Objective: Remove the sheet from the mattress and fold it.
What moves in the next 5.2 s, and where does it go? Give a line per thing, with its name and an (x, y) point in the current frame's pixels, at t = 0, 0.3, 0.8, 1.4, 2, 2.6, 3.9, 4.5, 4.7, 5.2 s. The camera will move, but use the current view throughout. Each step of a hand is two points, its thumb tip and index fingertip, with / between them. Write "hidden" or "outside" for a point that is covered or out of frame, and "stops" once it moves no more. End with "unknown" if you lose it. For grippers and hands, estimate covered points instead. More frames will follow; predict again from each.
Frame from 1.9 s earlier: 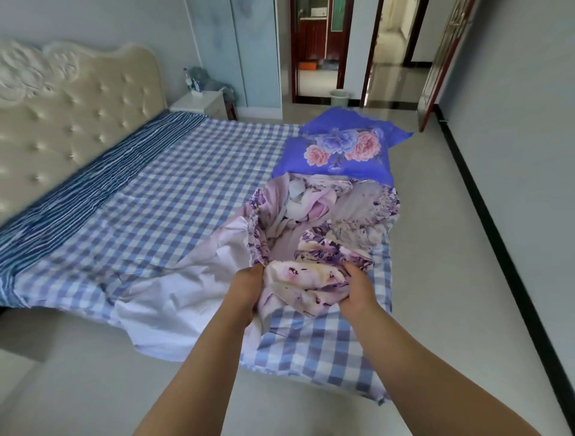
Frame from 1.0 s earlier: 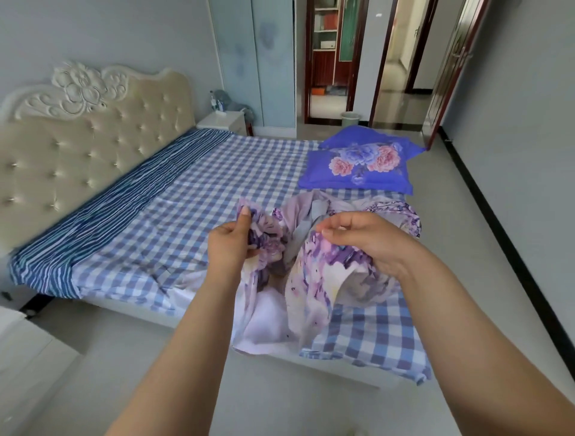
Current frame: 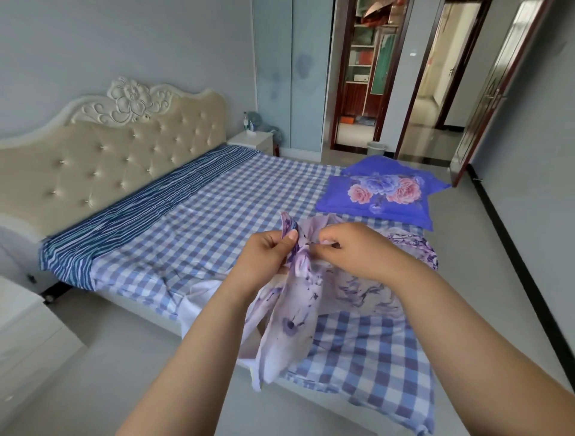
purple floral bed sheet: (305, 292) (310, 295) (313, 291) (313, 296) (308, 279) (315, 278) (376, 259) (386, 255) (386, 256) (396, 261)
left hand: (294, 231)/(300, 254) (289, 258)/(304, 266) (291, 230)/(310, 258) (302, 253)/(283, 265) (278, 253)/(274, 246) (285, 236)/(284, 238) (327, 261)/(319, 256) (320, 258)/(314, 278) (321, 234)/(321, 255) (362, 214)/(360, 235)
right hand: (305, 245)/(334, 255) (309, 217)/(342, 239) (320, 224)/(320, 238) (293, 244)/(303, 249) (275, 239)/(287, 248) (282, 231)/(289, 235) (362, 176)/(370, 188) (412, 160)/(423, 171) (423, 174)/(426, 184) (360, 237)/(369, 236)

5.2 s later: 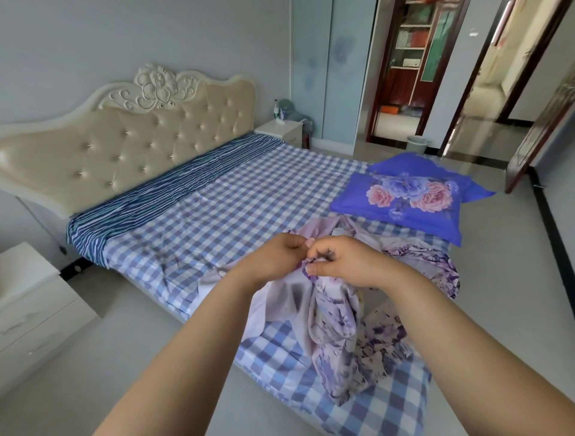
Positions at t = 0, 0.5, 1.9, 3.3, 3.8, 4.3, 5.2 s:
purple floral bed sheet: (341, 306) (336, 301) (338, 294) (343, 279) (334, 289) (319, 292) (204, 302)
left hand: (313, 240)/(309, 264) (297, 266)/(282, 253) (280, 248)/(266, 262) (196, 322)/(192, 328) (188, 323)/(188, 316) (127, 362)/(128, 361) (173, 277)/(175, 270)
right hand: (301, 269)/(306, 272) (305, 235)/(310, 237) (319, 242)/(311, 218) (368, 184)/(365, 181) (359, 199)/(356, 197) (334, 212)/(332, 209) (161, 258)/(156, 235)

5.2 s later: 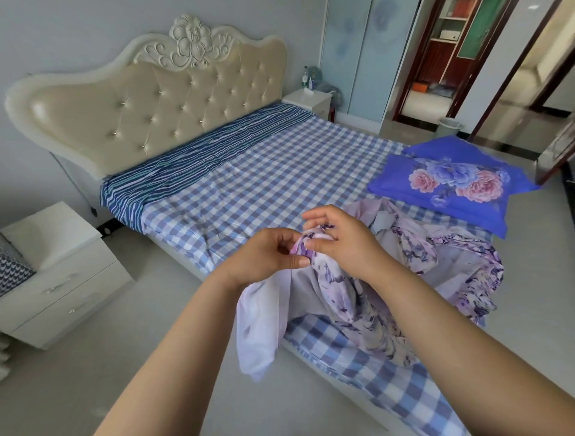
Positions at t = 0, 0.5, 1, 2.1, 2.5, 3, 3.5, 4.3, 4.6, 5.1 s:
purple floral bed sheet: (355, 292) (330, 295) (317, 299) (321, 277) (316, 255) (330, 280) (335, 261) (253, 208) (248, 211) (265, 180)
left hand: (309, 262)/(308, 254) (296, 244)/(295, 238) (276, 231)/(282, 236) (198, 251)/(201, 261) (176, 243)/(183, 252) (173, 221)/(181, 225) (161, 200)/(171, 205) (128, 78)/(135, 85) (124, 101)/(127, 107) (176, 96)/(182, 95)
right hand: (302, 241)/(303, 217) (285, 230)/(284, 215) (277, 241)/(290, 232) (252, 275)/(266, 281) (234, 290)/(246, 275) (316, 271)/(333, 271) (339, 232)/(349, 233) (294, 179)/(296, 193) (283, 206)/(294, 209) (324, 120)/(325, 132)

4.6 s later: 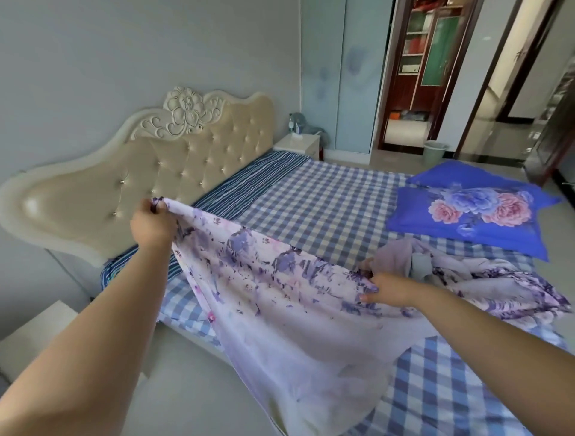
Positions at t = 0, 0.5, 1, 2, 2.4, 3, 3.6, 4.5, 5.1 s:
purple floral bed sheet: (323, 315) (328, 266) (336, 152) (271, 203) (263, 216) (278, 217) (288, 219) (286, 239) (264, 244)
left hand: (156, 206)/(158, 210) (209, 185)/(218, 184) (210, 30)/(220, 31) (174, 99)/(174, 103) (237, 128)/(237, 125) (281, 164)/(282, 170) (271, 160)/(268, 167) (271, 145)/(262, 159) (246, 134)/(239, 148)
right hand: (357, 297)/(372, 297) (378, 186)/(384, 199) (400, 33)/(406, 45) (314, 161)/(326, 174) (282, 157)/(286, 164) (288, 175)/(283, 182) (330, 166)/(329, 169) (311, 232)/(318, 230) (269, 233)/(280, 238)

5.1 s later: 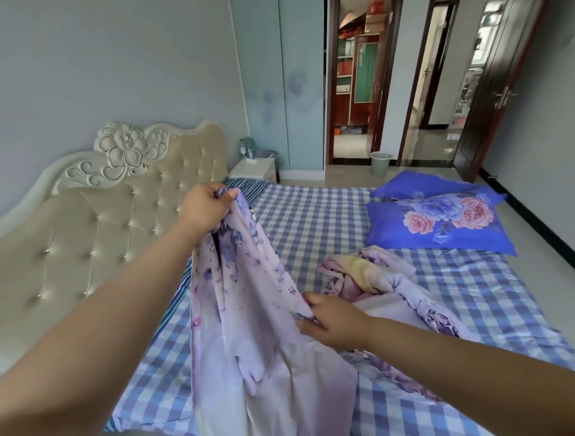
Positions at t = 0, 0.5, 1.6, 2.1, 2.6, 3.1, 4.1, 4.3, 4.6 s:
purple floral bed sheet: (287, 337) (295, 328) (296, 335) (296, 339) (282, 332) (315, 266) (353, 74) (349, 107) (347, 80)
left hand: (233, 187)/(226, 206) (205, 155)/(204, 172) (210, 244)/(212, 252) (210, 251)/(195, 260) (205, 174)/(203, 185) (261, 190)/(250, 199) outside (284, 6)/(275, 11) outside
right hand: (292, 320)/(298, 315) (338, 282)/(360, 291) (368, 278)/(365, 277) (362, 274)/(368, 272) (317, 302)/(336, 308) (384, 199)/(399, 199) outside (434, 3)/outside outside

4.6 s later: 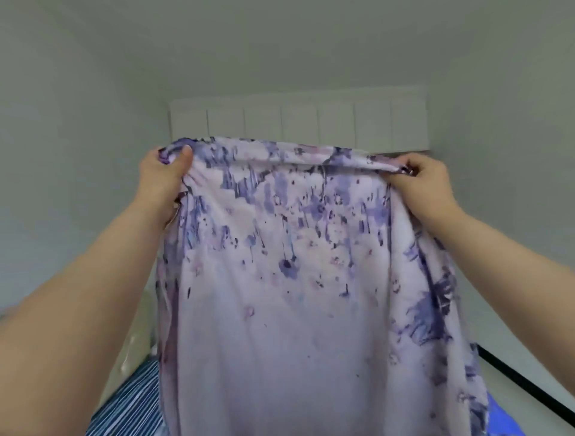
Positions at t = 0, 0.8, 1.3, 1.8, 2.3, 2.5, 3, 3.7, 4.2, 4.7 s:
purple floral bed sheet: (310, 297) outside outside outside outside outside outside outside outside outside
left hand: (187, 149)/(188, 157) (318, 355)/(323, 336) (284, 310)/(271, 314) (270, 305)/(249, 322) (281, 308)/(266, 321) (287, 309)/(273, 321) (276, 310)/(262, 324) (230, 363)/(209, 374) (223, 380)/(215, 382) (230, 356)/(232, 358)
right hand: (380, 176)/(382, 175) (305, 338)/(307, 345) outside outside outside outside outside (428, 393)/(439, 416) (452, 382)/(448, 389) (465, 365)/(458, 371)

